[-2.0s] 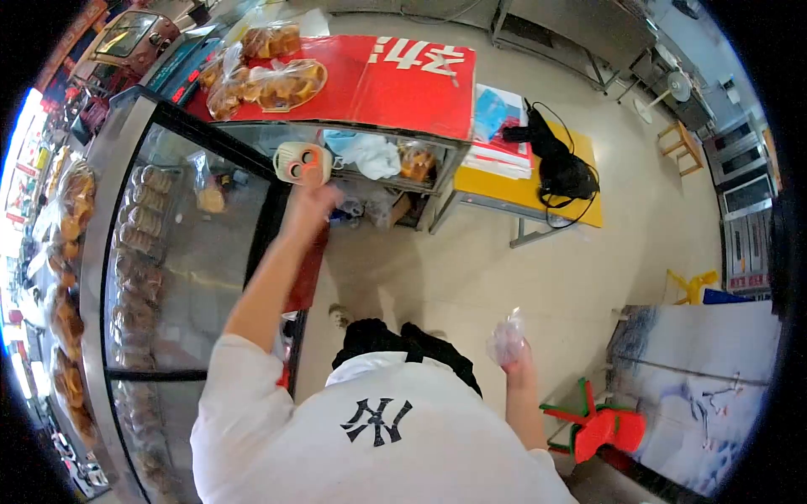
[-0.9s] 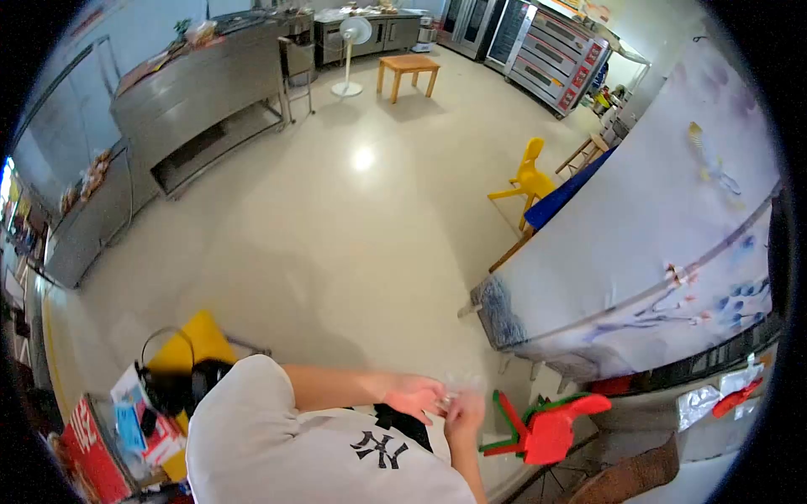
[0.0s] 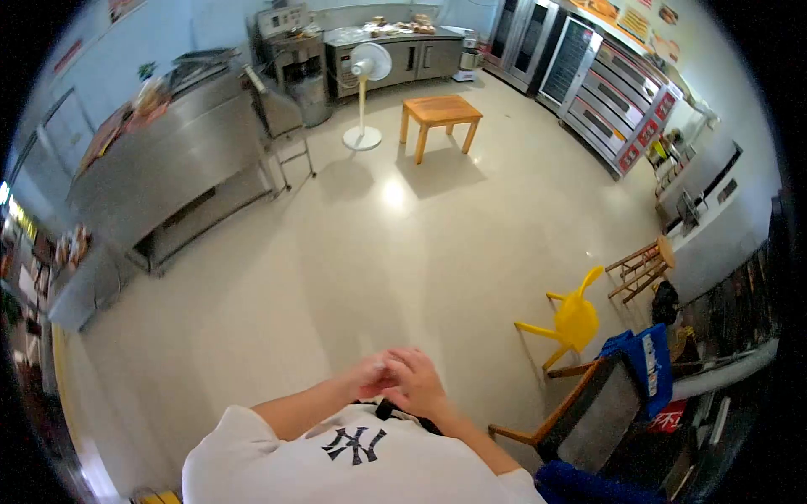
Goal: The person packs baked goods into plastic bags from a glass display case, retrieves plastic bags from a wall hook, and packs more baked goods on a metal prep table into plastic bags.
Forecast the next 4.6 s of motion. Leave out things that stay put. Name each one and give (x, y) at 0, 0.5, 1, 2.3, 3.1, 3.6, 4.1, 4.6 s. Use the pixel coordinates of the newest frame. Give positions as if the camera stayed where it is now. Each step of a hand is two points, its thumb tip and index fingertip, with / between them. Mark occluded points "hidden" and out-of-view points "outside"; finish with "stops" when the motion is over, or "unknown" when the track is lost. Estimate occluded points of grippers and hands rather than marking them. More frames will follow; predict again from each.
small crumpled clear plastic bag: (387, 370) (450, 154) (496, 92) (512, 58) (443, 27) (404, 19) hidden hidden
left hand: (399, 361)/(408, 360) (446, 155)/(454, 157) (491, 90)/(498, 93) (512, 59)/(514, 61) (441, 31)/(439, 32) (413, 18)/(412, 18) (398, 24)/(397, 23) (396, 16)/(395, 16)
right hand: (390, 380)/(390, 361) (451, 152)/(449, 139) (497, 91)/(496, 91) (512, 56)/(509, 52) (445, 28)/(442, 25) (405, 21)/(404, 19) (402, 26)/(400, 26) (398, 17)/(399, 17)

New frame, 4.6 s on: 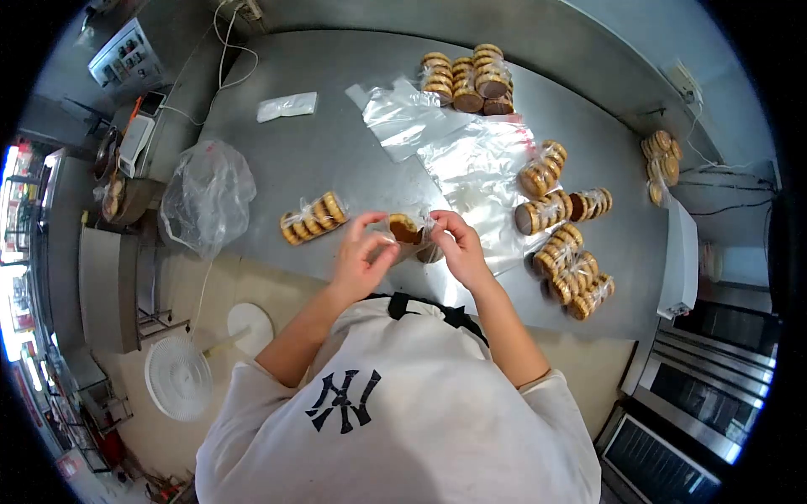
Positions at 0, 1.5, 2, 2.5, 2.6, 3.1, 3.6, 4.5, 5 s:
loosely filled bag of round pastries: (409, 233) (394, 251) (401, 256) (407, 256) (407, 257) (416, 246) (415, 252) (433, 252) (420, 267)
left hand: (395, 248)/(391, 241) (392, 256)/(382, 253) (387, 237)/(389, 247) (375, 265)/(367, 269) (374, 268)/(367, 273) (419, 257)/(420, 258) (419, 259)/(422, 257) (418, 268)/(421, 265) (296, 163)/(294, 135)
right hand: (435, 235)/(438, 236) (409, 236)/(412, 244) (424, 244)/(428, 257) (449, 254)/(459, 260) (449, 256)/(459, 261) (441, 247)/(453, 256) (430, 253)/(441, 263) (440, 258)/(440, 254) (414, 154)/(425, 136)

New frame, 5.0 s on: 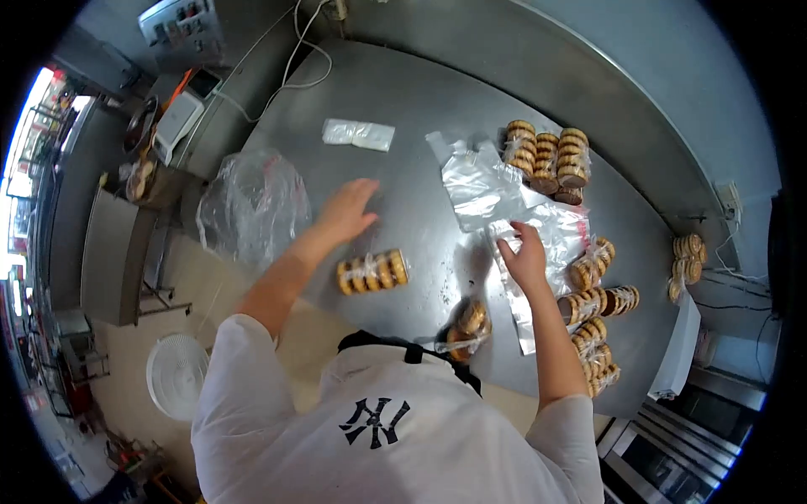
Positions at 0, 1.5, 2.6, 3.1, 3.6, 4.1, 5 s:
small folded pack of white bags: (358, 134) (372, 434) outside outside outside outside (118, 478)
bundle of clear plastic bags: (479, 184) (390, 448) outside outside outside outside (112, 474)
left hand: (373, 217)/(377, 185) (364, 446)/(384, 433) outside outside outside outside (112, 476)/(111, 474)
right hand: (496, 243)/(509, 225) (391, 464)/(382, 470) outside outside outside outside (111, 474)/(110, 473)

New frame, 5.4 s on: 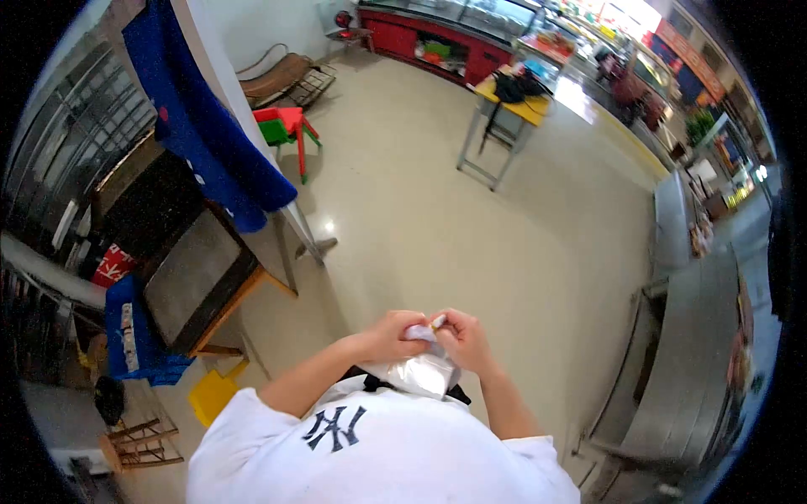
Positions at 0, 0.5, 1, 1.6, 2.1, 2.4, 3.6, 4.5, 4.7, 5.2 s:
small folded pack of white bags: (416, 374) (397, 226) (402, 135) (315, 134) (293, 133) (288, 119) (279, 108) (354, 82) (362, 78) (363, 68)
bundle of clear plastic bags: (425, 343) (380, 121) (406, 48) (310, 12) (232, 17) (178, 31) (143, 43) hidden hidden hidden
thin scrap of clear plastic: hidden hidden hidden hidden hidden hidden hidden hidden (283, 106) (298, 129)
left hand: (423, 351)/(428, 330) (372, 136)/(368, 135) (378, 58)/(378, 62) (294, 79)/(297, 82) (262, 84)/(265, 89) (251, 75)/(255, 78) (239, 71)/(241, 73) (301, 65)/(304, 68) (311, 70)/(313, 73) (317, 82)/(317, 84)
right hand: (439, 330)/(435, 327) (382, 102)/(379, 102) (417, 37)/(416, 37) (310, 5)/(310, 7) (229, 10)/(228, 12) (172, 24)/(170, 26) (140, 36)/(138, 34) (262, 78)/(259, 82) (291, 92)/(289, 95) (297, 127)/(297, 126)

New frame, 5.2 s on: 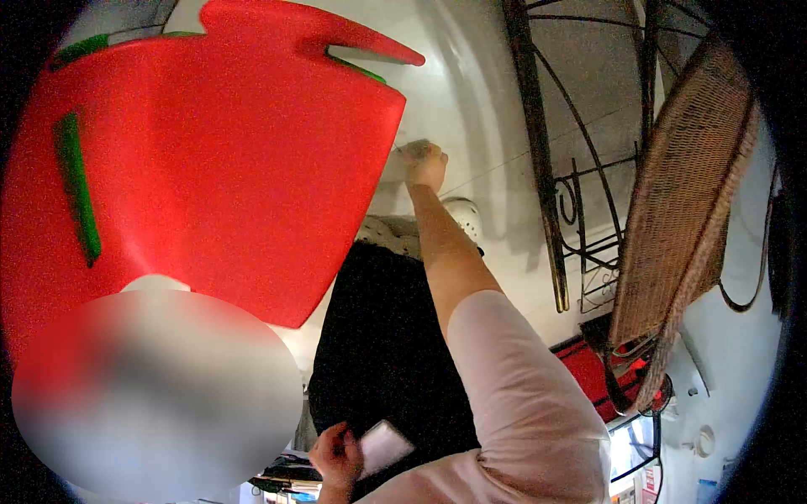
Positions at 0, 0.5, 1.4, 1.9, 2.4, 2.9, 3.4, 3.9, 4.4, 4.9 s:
small folded pack of white bags: (381, 447) (381, 436) (437, 376) (434, 386) (469, 389) (459, 401) (459, 401) (459, 401) (460, 405) hidden
thin scrap of clear plastic: (411, 151) (418, 151) (457, 353) (356, 444) (318, 470) (303, 476) (281, 454) (421, 447) (419, 448) (414, 447)
left hand: (346, 432)/(342, 426) (337, 433)/(333, 427) outside (436, 496)/(436, 488) (464, 452)/(468, 442) (444, 441)/(451, 436) (427, 455)/(431, 447) (441, 406)/(446, 401) (454, 392)/(459, 387) (452, 400)/(448, 399)
right hand: (412, 155)/(427, 151) (410, 164)/(415, 166) (466, 417)/(476, 397) (284, 469)/(288, 471) (355, 500)/(351, 502) (333, 502)/(330, 503) (306, 481)/(303, 479) (424, 463)/(422, 463) (423, 457)/(420, 456) (417, 457)/(414, 459)

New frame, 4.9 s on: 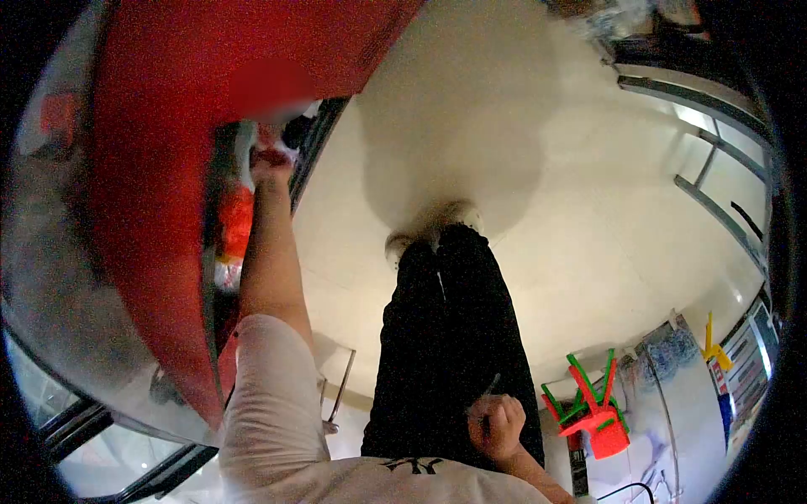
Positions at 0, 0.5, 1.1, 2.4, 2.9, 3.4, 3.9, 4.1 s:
thin scrap of clear plastic: (490, 388) (494, 419) (573, 469) (734, 401) hidden hidden hidden hidden
long flat stack of white bags: (269, 136) (290, 268) hidden hidden hidden hidden hidden hidden
left hand: (253, 148)/(265, 148) (266, 287)/(277, 274) unknown
right hand: (476, 408)/(482, 409) (487, 441)/(495, 439) (563, 475)/(560, 474) (734, 401)/(732, 401) unknown

